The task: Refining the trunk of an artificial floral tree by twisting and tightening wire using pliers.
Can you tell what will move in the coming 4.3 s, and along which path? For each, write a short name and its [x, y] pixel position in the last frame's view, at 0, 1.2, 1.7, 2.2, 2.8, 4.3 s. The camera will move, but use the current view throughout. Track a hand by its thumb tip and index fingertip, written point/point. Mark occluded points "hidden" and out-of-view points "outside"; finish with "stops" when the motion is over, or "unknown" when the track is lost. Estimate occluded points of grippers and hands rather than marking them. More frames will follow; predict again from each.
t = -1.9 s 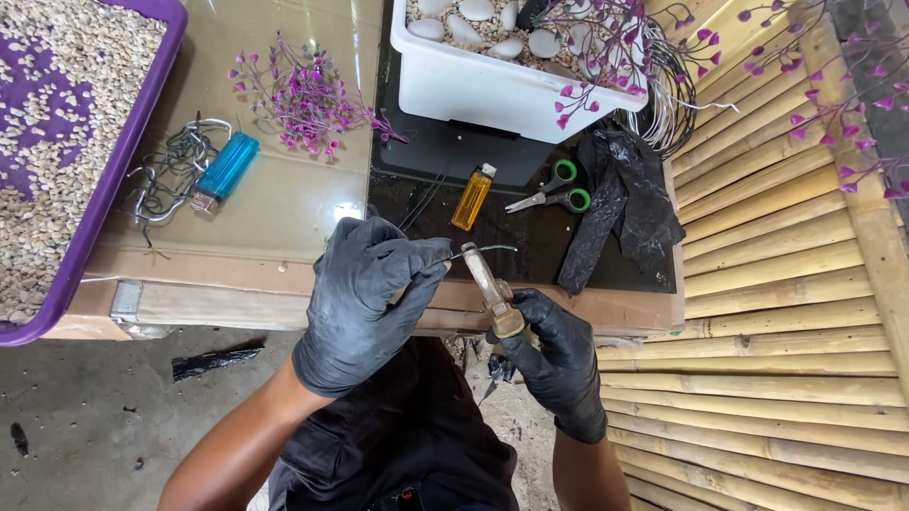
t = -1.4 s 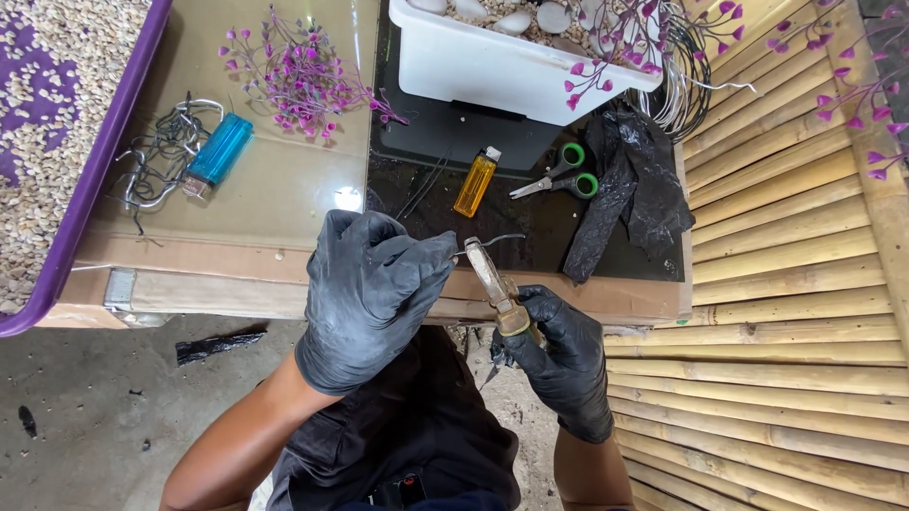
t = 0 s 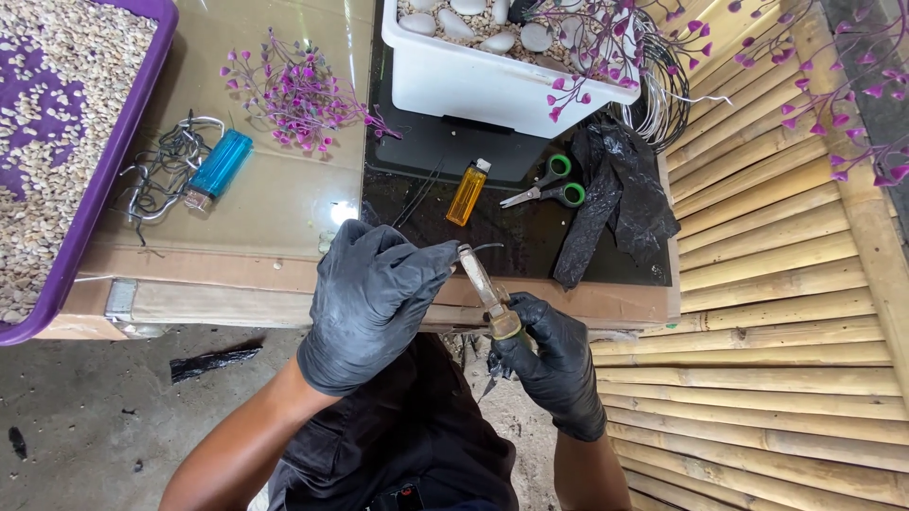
left hand: [434, 256]/[455, 244] [410, 258]/[443, 242] [427, 262]/[443, 246] [425, 260]/[439, 252] [424, 262]/[438, 252] [424, 266]/[439, 261]

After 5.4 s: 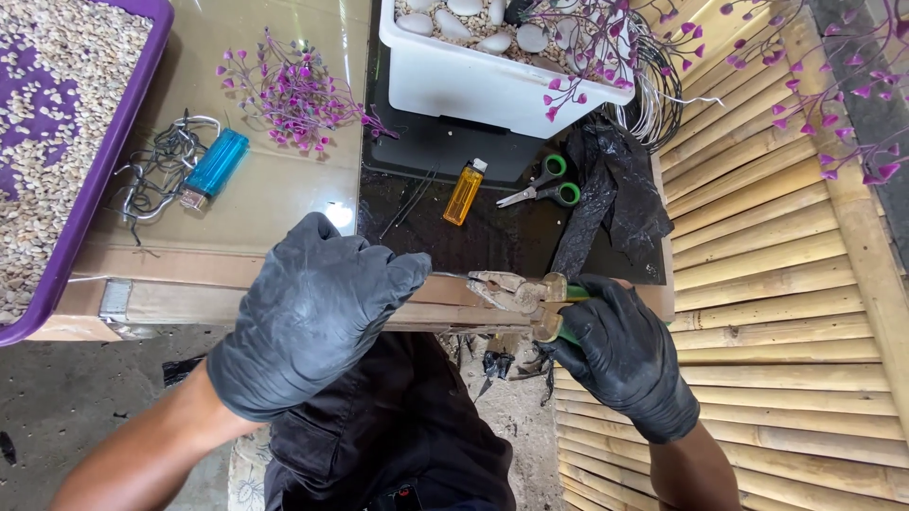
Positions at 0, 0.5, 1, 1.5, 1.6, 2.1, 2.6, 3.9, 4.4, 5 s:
green-handled pliers: [537, 301] [524, 325] [526, 318] [526, 320] [525, 319] [521, 319] [542, 317] [568, 286] [568, 285] [517, 262]
thin black wire piece: [442, 274] [433, 305] [426, 303] [425, 304] [424, 303] [419, 303] [400, 297] [394, 187] [406, 195] [406, 195]
left hand: [378, 275]/[422, 262] [370, 285]/[402, 300] [354, 291]/[408, 289] [366, 300]/[398, 297] [372, 300]/[392, 304] [340, 269]/[413, 259] [291, 263]/[337, 274] [346, 210]/[354, 205] [384, 217]/[359, 214] [186, 196]/[152, 195]
right hand: [548, 332]/[566, 311] [545, 356]/[550, 325] [544, 352]/[560, 323] [537, 351]/[564, 322] [536, 349]/[564, 324] [538, 355]/[560, 330] [562, 347]/[583, 327] [579, 314]/[588, 299] [565, 310]/[579, 295] [531, 310]/[519, 284]

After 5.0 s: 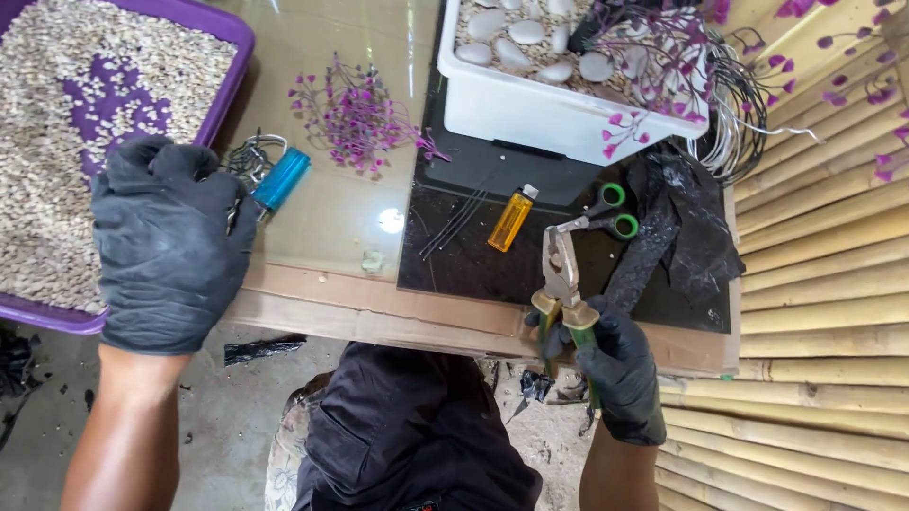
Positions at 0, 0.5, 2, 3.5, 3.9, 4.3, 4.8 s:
green-handled pliers: [564, 295] [558, 280] [558, 296] [473, 350] [491, 335] [521, 326] [530, 326]
thin black wire piece: hidden hidden [293, 230] [415, 298] [415, 308] [414, 294] [441, 304]
left hand: [253, 207]/[224, 205] [232, 229]/[229, 190] [284, 224]/[273, 225] [378, 286]/[396, 285] [381, 282]/[395, 293] [390, 287]/[390, 285] [417, 295]/[413, 286]
right hand: [574, 348]/[564, 318] [572, 326]/[544, 297] [567, 336]/[558, 319] [477, 378]/[472, 366] [506, 371]/[514, 343] [531, 362]/[541, 332] [551, 352]/[566, 334]

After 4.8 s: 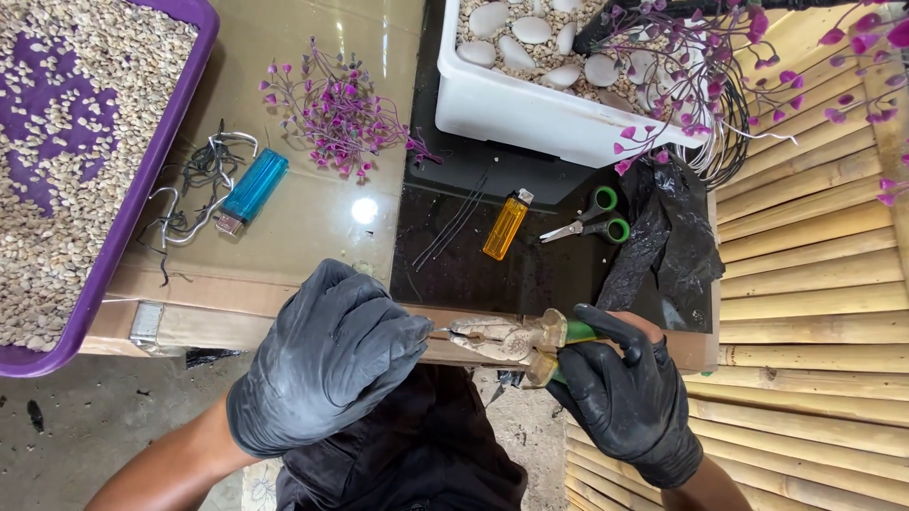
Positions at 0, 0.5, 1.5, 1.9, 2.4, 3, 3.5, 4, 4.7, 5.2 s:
green-handled pliers: [528, 343] [542, 360] [552, 359] [547, 359] [537, 349] [537, 355] [549, 351] [555, 357] [548, 362] [557, 354]
thin black wire piece: [440, 329] [455, 354] [460, 358] [456, 347] [452, 326] [471, 347] [462, 343] [456, 352] [453, 348] [462, 351]
left hand: [419, 328]/[418, 322] [408, 318]/[428, 344] [431, 353]/[446, 341] [436, 346]/[447, 330] [405, 313]/[430, 316] [411, 325]/[434, 340] [378, 316]/[426, 340] [379, 325]/[426, 345] [395, 332]/[425, 361] [406, 336]/[424, 366]
right hand: [549, 369]/[565, 353] [580, 390]/[580, 364] [583, 378]/[586, 364] [580, 384]/[602, 364] [562, 379]/[573, 359] [592, 376]/[589, 359] [588, 367]/[605, 345] [599, 376]/[624, 357] [574, 384]/[586, 360] [620, 351]/[605, 336]

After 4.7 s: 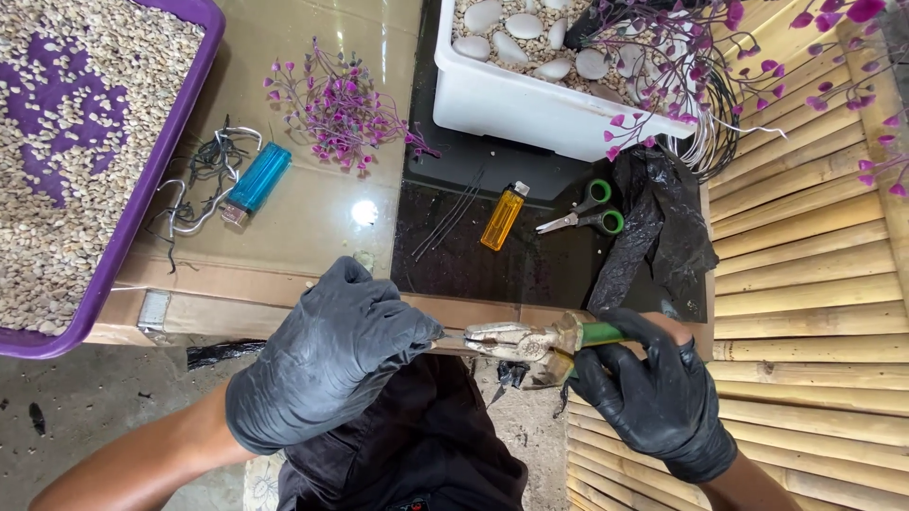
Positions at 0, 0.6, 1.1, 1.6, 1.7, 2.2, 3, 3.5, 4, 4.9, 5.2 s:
green-handled pliers: [545, 346] [554, 339] [559, 346] [572, 338] [573, 339] [576, 332] stops
thin black wire piece: [453, 331] [462, 333] [479, 356] [490, 355] [491, 356] [496, 355] [497, 350] [510, 355] [498, 343] [501, 359] [504, 359]
left hand: [396, 314]/[426, 341] [407, 316]/[424, 344] [404, 333]/[438, 369] [417, 331]/[459, 361] [430, 332]/[458, 358] [439, 334]/[467, 355] [459, 341]/[473, 353] [489, 355]/[485, 367] [467, 332]/[482, 342] [478, 357]/[487, 360] [478, 360]/[496, 356]
right hand: [571, 367]/[582, 342] [616, 335]/[600, 319] [603, 319]/[584, 289] [639, 307]/[608, 276] [642, 313]/[608, 273] [638, 299]/[613, 264] [648, 293]/[614, 259] [586, 303]/[606, 270] [632, 283]/[609, 263] [623, 273]/[629, 258] [637, 297]/[613, 266]

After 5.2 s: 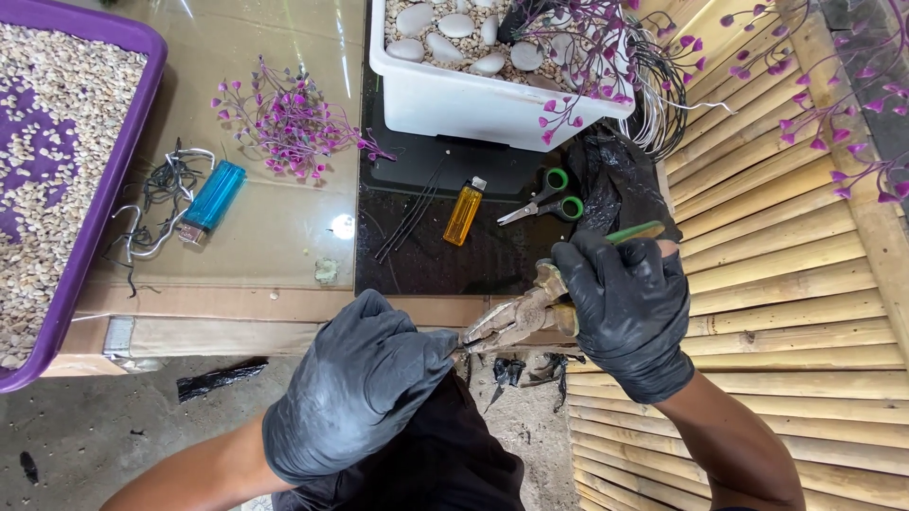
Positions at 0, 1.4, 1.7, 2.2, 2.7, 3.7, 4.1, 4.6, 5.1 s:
green-handled pliers: [538, 311] [550, 322] [548, 322] [549, 323] [547, 336] [549, 324] stops
thin black wire piece: [463, 346] [473, 364] [470, 363] [474, 365] [477, 380] [474, 381] [473, 377] [474, 380] [471, 371]
left hand: [436, 350]/[450, 343] [424, 364]/[460, 345] [422, 365]/[459, 344] [420, 364]/[462, 346] [424, 371]/[472, 357] [436, 382]/[458, 362] stops
right hand: [588, 274]/[562, 246] [586, 264]/[578, 244] [582, 261]/[579, 241] [606, 277]/[571, 254] [585, 276]/[565, 268] [584, 251]/[591, 226] [582, 250]/[597, 229] [589, 254]/[590, 220] [596, 246]/[600, 206]

